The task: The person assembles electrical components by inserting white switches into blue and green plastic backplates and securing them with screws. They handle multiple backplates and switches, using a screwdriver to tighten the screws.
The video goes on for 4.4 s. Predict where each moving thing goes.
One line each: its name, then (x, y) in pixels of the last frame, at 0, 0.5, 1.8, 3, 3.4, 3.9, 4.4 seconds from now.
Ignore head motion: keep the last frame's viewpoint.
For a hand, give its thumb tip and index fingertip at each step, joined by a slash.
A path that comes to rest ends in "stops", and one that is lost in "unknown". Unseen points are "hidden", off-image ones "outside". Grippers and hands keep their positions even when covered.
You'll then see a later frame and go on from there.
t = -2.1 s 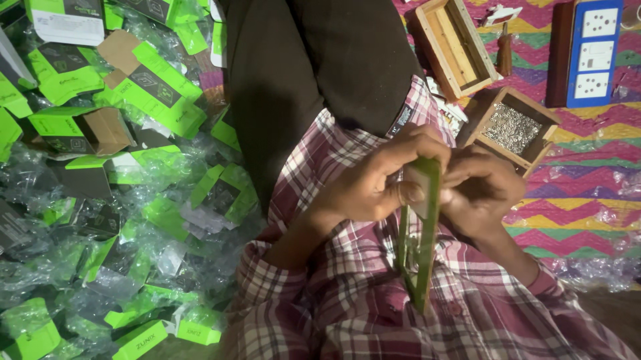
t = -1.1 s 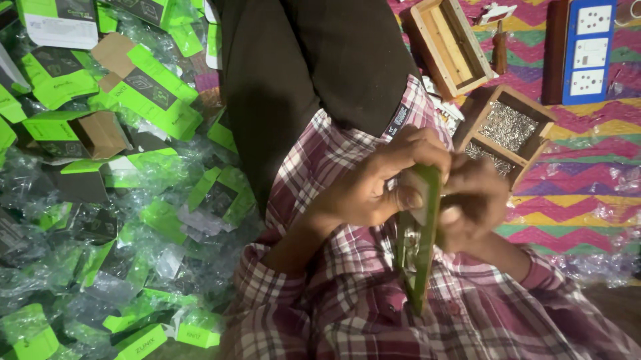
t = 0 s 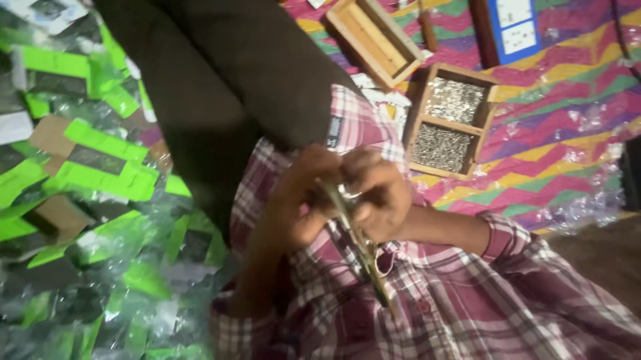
green plastic backplate: (359, 245) (331, 242) (304, 111) (321, 119) (325, 113) (313, 134) (299, 130)
white socket module: (339, 197) (288, 210) (352, 172) (353, 175) (356, 171) (335, 203) (315, 196)
left hand: (346, 202)/(339, 174) (286, 221)/(282, 183) (362, 186)/(331, 145) (364, 184)/(341, 149) (367, 184)/(338, 147) (343, 215)/(320, 145) (294, 214)/(326, 131)
right hand: (357, 202)/(363, 187) (412, 130)/(414, 136) (398, 166)/(400, 159) (392, 162)/(393, 158) (386, 161)/(413, 134) (409, 193)/(403, 180) (441, 107)/(438, 92)

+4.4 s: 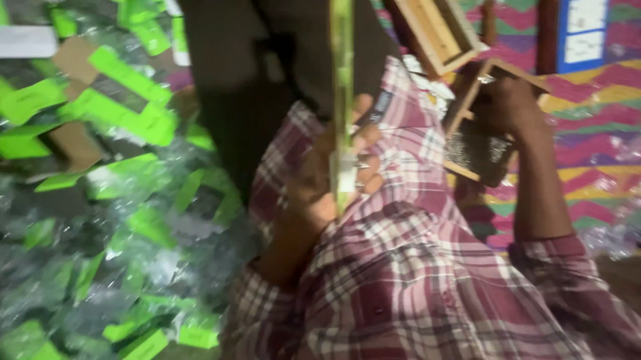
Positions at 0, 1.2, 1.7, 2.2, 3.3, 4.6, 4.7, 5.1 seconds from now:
green plastic backplate: (343, 100) (371, 104) (364, 113) (364, 121) (367, 114) (387, 117) stops
white socket module: (345, 172) (374, 180) (366, 186) (365, 179) (369, 176) (377, 181) stops
left hand: (321, 186)/(367, 107) (372, 205)/(374, 116) (353, 199)/(373, 139) (358, 193)/(374, 116) (369, 188)/(370, 116) (378, 197)/(378, 118) (378, 198)/(377, 121) (379, 200)/(379, 115)
right hand: (475, 109)/(475, 93) (365, 145)/(379, 140) (358, 128)/(361, 141) (395, 136)/(406, 139) (392, 182)/(395, 174) (395, 201)/(400, 183) (400, 205)/(402, 188) (401, 205)/(401, 190)

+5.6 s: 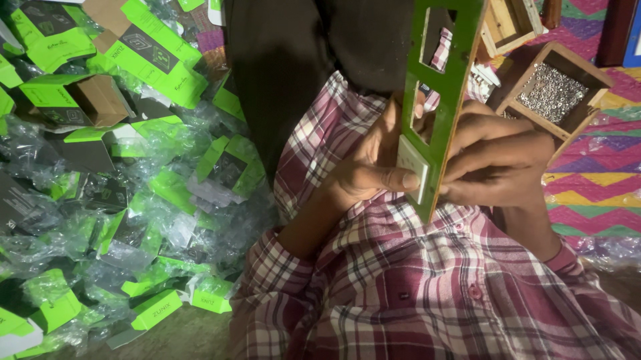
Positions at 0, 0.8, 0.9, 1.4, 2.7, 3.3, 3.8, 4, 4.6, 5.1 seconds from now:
green plastic backplate: (436, 100) (437, 100) (435, 100) (420, 99) (394, 98) (384, 100) (401, 102) (392, 91) (402, 99) (410, 95)
white socket module: (412, 168) (412, 169) (411, 169) (408, 167) (402, 166) (392, 155) (400, 156) (396, 151) (409, 164) (412, 165)
left hand: (413, 184)/(420, 97) (412, 186)/(418, 95) (412, 185)/(416, 88) (416, 186)/(415, 108) (401, 177)/(396, 99) (392, 163)/(393, 90) (398, 165)/(403, 96) (394, 158)/(399, 90) (390, 172)/(406, 110) (427, 182)/(412, 95)
right hand: (435, 189)/(441, 176) (445, 192)/(445, 174) (439, 189)/(440, 172) (449, 171)/(436, 140) (424, 157)/(400, 135) (402, 154)/(386, 122) (406, 146)/(395, 117) (409, 156)/(407, 117) (422, 177)/(413, 127) (426, 166)/(411, 132)

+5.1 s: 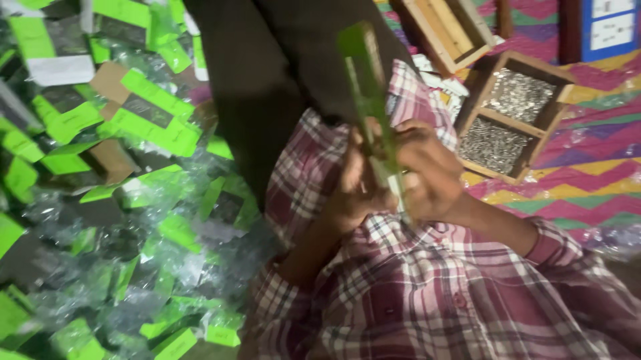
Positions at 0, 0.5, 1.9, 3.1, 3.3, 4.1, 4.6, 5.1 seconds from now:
green plastic backplate: (376, 120) (399, 115) (410, 140) (415, 129) (421, 115) (398, 125) (413, 115) (418, 101)
white socket module: (389, 183) (365, 161) hidden (387, 153) (377, 145) (357, 158) (376, 149) (382, 145)
white switch: hidden hidden (402, 140) (411, 138) (400, 126) (377, 142) (394, 134) (395, 127)
left hand: (405, 197)/(379, 119) (381, 182)/(363, 91) (397, 182)/(407, 101) (401, 171)/(397, 95) (410, 161)/(387, 97) (385, 158)/(347, 132) (403, 149)/(367, 124) (404, 148)/(374, 116)
right hand: (400, 182)/(383, 152) (463, 119)/(462, 108) (426, 135)/(417, 119) (438, 108)/(445, 99) (553, 68)/(553, 66) (475, 150)/(476, 147) (536, 113)/(538, 107) (409, 132)/(407, 120)

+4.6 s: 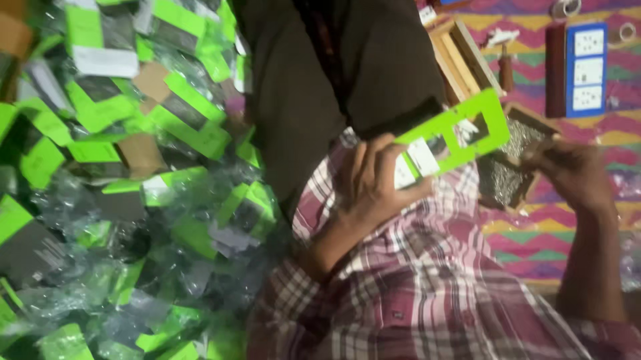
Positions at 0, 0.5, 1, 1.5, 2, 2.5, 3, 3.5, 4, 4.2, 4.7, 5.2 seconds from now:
green plastic backplate: (441, 143) (442, 133) (440, 133) (433, 135) (431, 147) (413, 111) (396, 104) (406, 103) (404, 103) (405, 103) (400, 102) (388, 102)
white socket module: (404, 170) (406, 168) (409, 167) (405, 173) (396, 173) (396, 167) (386, 156) (391, 156) (390, 154) (391, 154) (387, 154) (380, 154)
white switch: (422, 158) (420, 152) (421, 156) (422, 159) (413, 157) (406, 135) (391, 124) (400, 124) (398, 123) (399, 123) (395, 122) (384, 121)
left hand: (425, 173)/(400, 147) (423, 173)/(404, 141) (422, 174)/(407, 140) (422, 180)/(421, 140) (415, 179)/(403, 136) (384, 153)/(402, 126) (362, 128)/(401, 124) (374, 126)/(407, 124) (374, 124)/(403, 125) (373, 123)/(406, 125) (367, 122)/(404, 123) (352, 119)/(395, 117)
right hand: (524, 157)/(525, 152) (432, 158)/(434, 147) (425, 155)/(426, 144) (437, 168)/(442, 147) (491, 141)/(488, 130) (517, 127)/(520, 123) (429, 130)/(432, 128) (423, 125)/(426, 120) (418, 126)/(418, 118) (416, 125)/(417, 120) (408, 132)/(421, 119) (432, 152)/(414, 132)

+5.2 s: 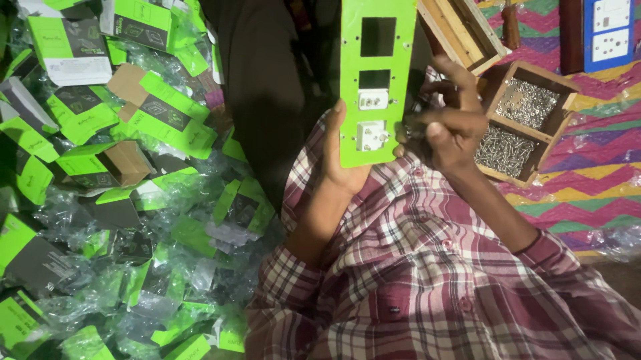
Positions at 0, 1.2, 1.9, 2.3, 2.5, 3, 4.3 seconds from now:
green plastic backplate: (375, 78) (378, 76) (380, 75) (372, 75) (372, 76) (340, 82) (433, 94)
white socket module: (372, 136) (375, 133) (375, 133) (369, 133) (370, 134) (349, 143) (395, 129)
white switch: (373, 99) (375, 96) (378, 98) (370, 97) (370, 97) (344, 106) (413, 109)
left hand: (337, 101)/(384, 93) (337, 100)/(382, 89) (338, 100)/(388, 93) (333, 99)/(385, 92) (332, 101)/(384, 94) (319, 112)/(345, 101) (417, 143)/(424, 110)
right hand: (424, 130)/(405, 109) (422, 120)/(402, 96) (447, 115)/(411, 104) (451, 114)/(411, 79) (452, 115)/(406, 111) (423, 145)/(387, 122) (424, 144)/(428, 129)

